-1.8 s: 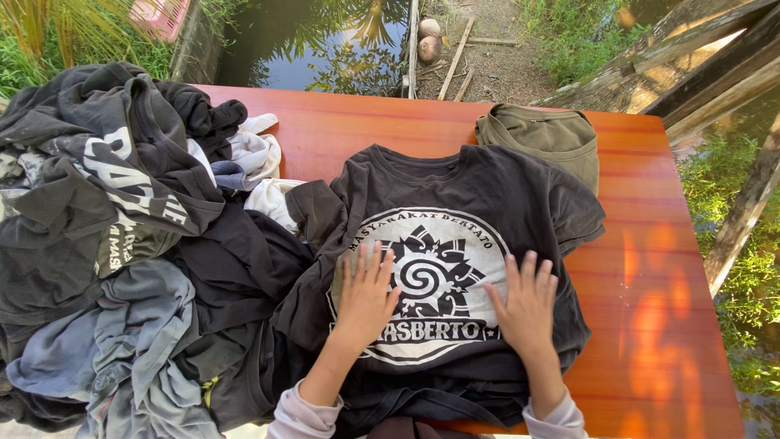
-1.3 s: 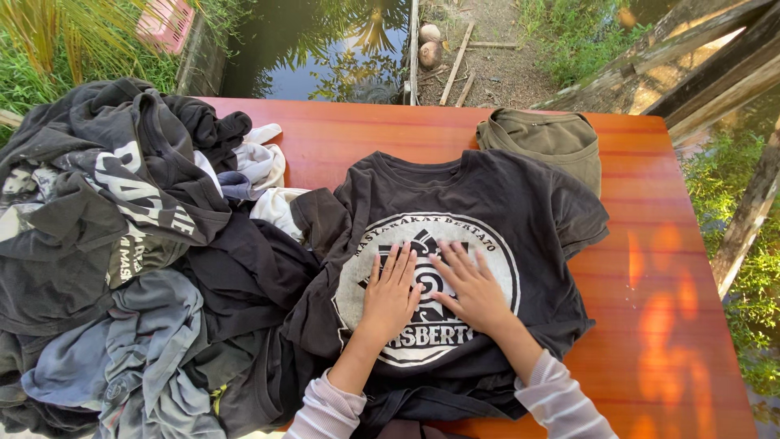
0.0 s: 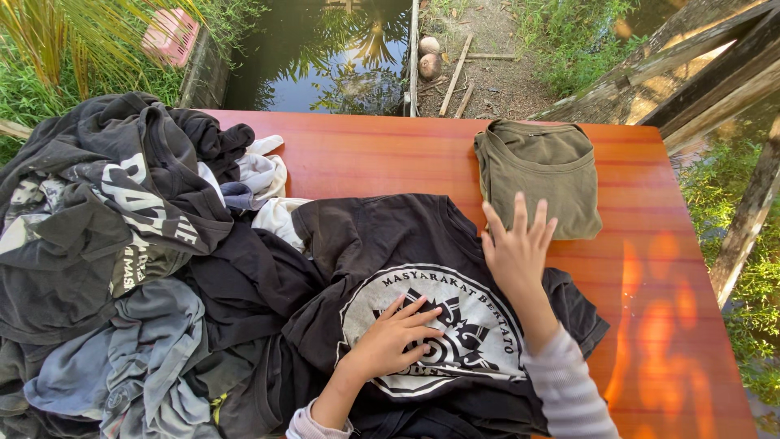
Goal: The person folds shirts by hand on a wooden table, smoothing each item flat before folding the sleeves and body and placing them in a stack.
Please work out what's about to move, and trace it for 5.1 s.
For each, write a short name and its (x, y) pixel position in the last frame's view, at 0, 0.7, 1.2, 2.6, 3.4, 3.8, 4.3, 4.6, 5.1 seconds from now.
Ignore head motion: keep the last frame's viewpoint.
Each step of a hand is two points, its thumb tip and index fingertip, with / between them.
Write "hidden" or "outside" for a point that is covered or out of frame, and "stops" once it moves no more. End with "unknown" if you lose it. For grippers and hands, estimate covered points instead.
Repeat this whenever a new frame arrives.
black T-shirt with white logo: (433, 320) (429, 310) (429, 310) (448, 318) (460, 327) stops
folded olive shirt: (539, 178) (577, 162) (606, 157) (604, 185) stops
bundle of dark and white clothes: (253, 287) (253, 287) (253, 287) (253, 287) (284, 295) (174, 320) (156, 289) (160, 298) (172, 287)
left hand: (427, 351)/(439, 338) (425, 347)/(439, 336) (427, 342)/(439, 334) (314, 339)/(293, 293) (273, 320)/(257, 313) (113, 368)/(110, 382) (81, 316)/(74, 270) (186, 316)/(166, 272) (278, 239)/(260, 210)
right hand: (484, 235)/(487, 204) (529, 203)/(528, 178) (545, 200)/(551, 173) (441, 264)/(463, 241) (343, 324)/(343, 247) (231, 333)/(206, 294) (153, 361)/(116, 312) (219, 359)/(182, 327) (369, 262)/(361, 249)

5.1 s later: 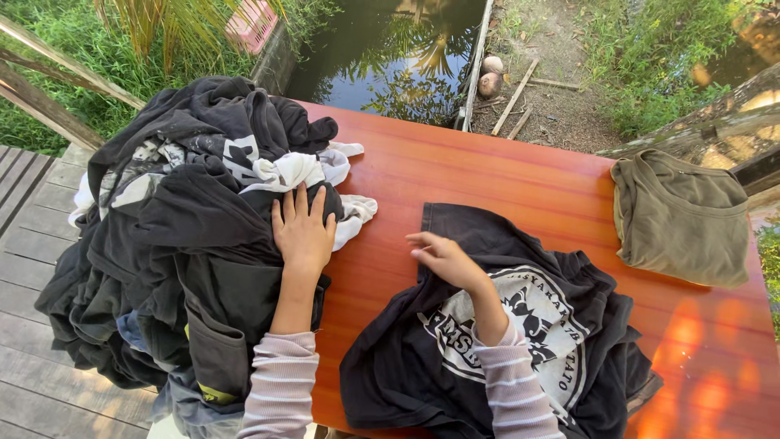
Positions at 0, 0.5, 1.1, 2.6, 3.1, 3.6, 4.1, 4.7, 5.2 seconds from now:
black T-shirt with white logo: (506, 323) (495, 317) (503, 338) (482, 281) (480, 279) (481, 279) (468, 283) (478, 270) (485, 275)
bundle of dark and white clothes: (244, 238) (259, 218) stops
left hand: (333, 215)/(322, 186) (406, 303)/(397, 257) (338, 315)/(335, 301) (339, 371)/(344, 331) (423, 303)/(427, 268) (385, 328)/(378, 269) (427, 338)/(420, 274) (415, 265)/(411, 235) (458, 311)/(459, 277)
right hand: (412, 253)/(406, 240) (469, 242)/(478, 206) outside (698, 411)/(690, 409) (601, 331)/(612, 330) (657, 361)/(661, 361) (642, 271)/(642, 274) (513, 280)/(536, 254) (472, 307)/(494, 276)

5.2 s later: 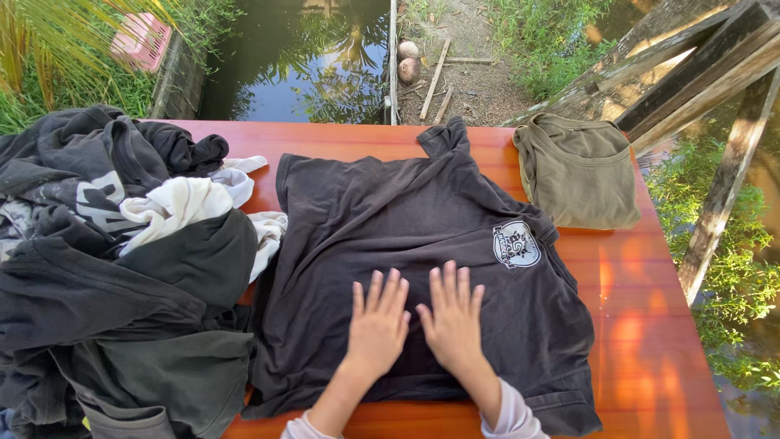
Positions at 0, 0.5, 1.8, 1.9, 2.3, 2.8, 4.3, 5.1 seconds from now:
left hand: (408, 315)/(403, 281) (391, 327)/(383, 287) (364, 319)/(351, 280) (364, 318)/(350, 280) (362, 318)/(349, 280) (404, 334)/(413, 299) (351, 397)/(363, 371) (262, 381)/(256, 360)
right hand: (422, 308)/(437, 272) (455, 312)/(478, 276) (383, 345)/(396, 303) (404, 336)/(419, 297) (493, 321)/(521, 292) (407, 338)/(413, 304) (485, 387)/(473, 365) (568, 403)/(567, 373)

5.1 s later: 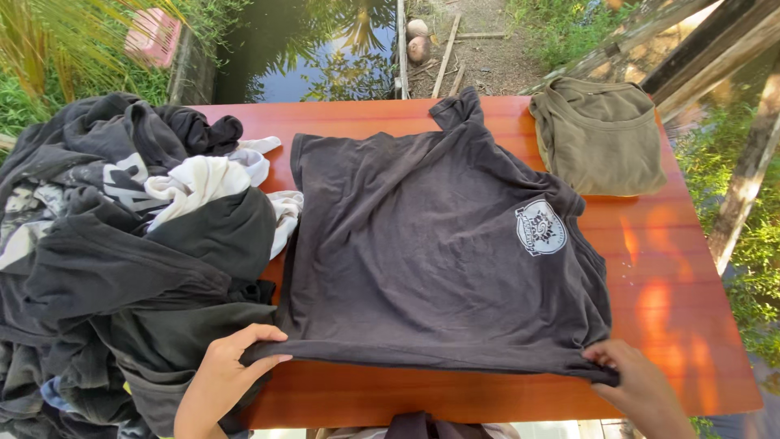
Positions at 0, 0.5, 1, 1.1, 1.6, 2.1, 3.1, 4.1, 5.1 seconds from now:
black T-shirt with white logo: (439, 250) (430, 239) (425, 227) (425, 227) (427, 232) (432, 235) (433, 237) (436, 239) (439, 260)
left hand: (285, 358)/(278, 339) (276, 275)/(263, 258) (280, 251)/(269, 241) (283, 253)/(264, 237) (404, 334)/(407, 298) (401, 340)/(412, 318) (260, 295)/(271, 289) (418, 318)/(416, 280) (427, 352)/(421, 305)
right hand: (589, 381)/(588, 352) (627, 288)/(632, 282) (570, 221)/(576, 210) (552, 232)/(561, 208) (585, 292)/(596, 292) (622, 312)/(630, 311) (618, 270)/(627, 266) (508, 266)/(545, 232) (574, 301)/(610, 283)

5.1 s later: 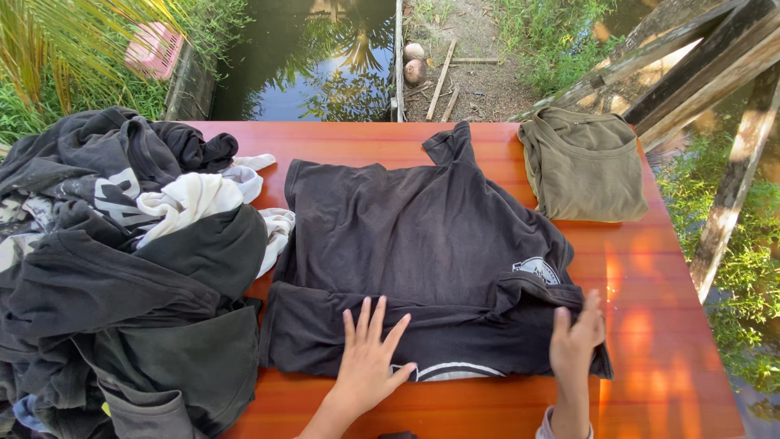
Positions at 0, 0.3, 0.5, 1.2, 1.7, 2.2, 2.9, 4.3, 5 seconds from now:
black T-shirt with white logo: (427, 271) (425, 266) (420, 265) (425, 260) (426, 269) (429, 272) (443, 273) (446, 281) (444, 280)
left hand: (413, 363)/(407, 316) (493, 294)/(486, 265) (511, 284)/(501, 264) (501, 273)/(504, 255) (528, 319)/(529, 279) (457, 355)/(465, 316) (324, 350)/(297, 313) (331, 209)/(328, 184) (346, 223)/(343, 216)
right hand: (558, 312)/(594, 295) (571, 286)/(577, 279) (581, 282)/(585, 275) (584, 279)/(609, 269) (536, 281)/(554, 256) (531, 284)/(553, 260) (567, 302)/(593, 276) (471, 271)/(483, 259) (471, 279)/(480, 264)

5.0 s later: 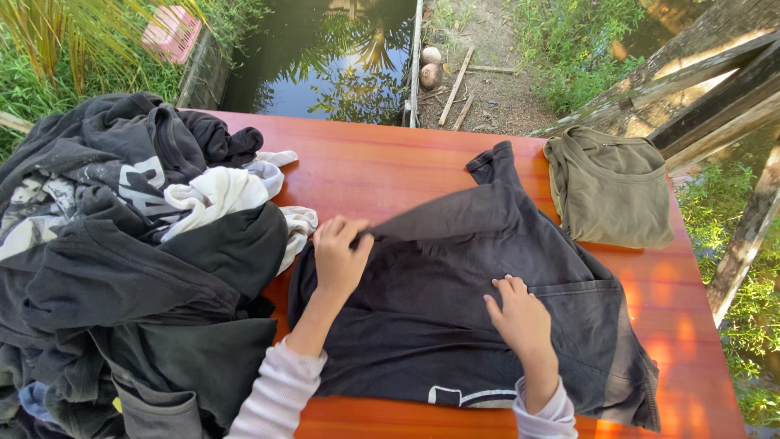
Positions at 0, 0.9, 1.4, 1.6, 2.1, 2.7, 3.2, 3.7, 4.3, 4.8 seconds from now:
black T-shirt with white logo: (463, 299) (467, 324) (465, 324) (460, 318) (465, 302) (458, 296) (452, 301) (453, 303) (453, 307) (466, 305)
left hand: (368, 234)/(365, 227) (330, 320)/(336, 309) (307, 260)/(315, 250) (326, 259)/(319, 224) (335, 307)/(338, 301) (386, 371)/(393, 325) (372, 398)/(382, 381) (341, 308)/(343, 295) (326, 273)/(328, 262) (332, 215)/(324, 201)
right hand: (489, 299)/(498, 284) (520, 216)/(521, 211) (573, 277)/(565, 266) (567, 300)/(559, 276) (612, 284)/(611, 280) (589, 311)/(606, 294) (640, 354)/(640, 355) (568, 316)/(581, 298) (502, 281)/(510, 261) (460, 201)/(462, 185)

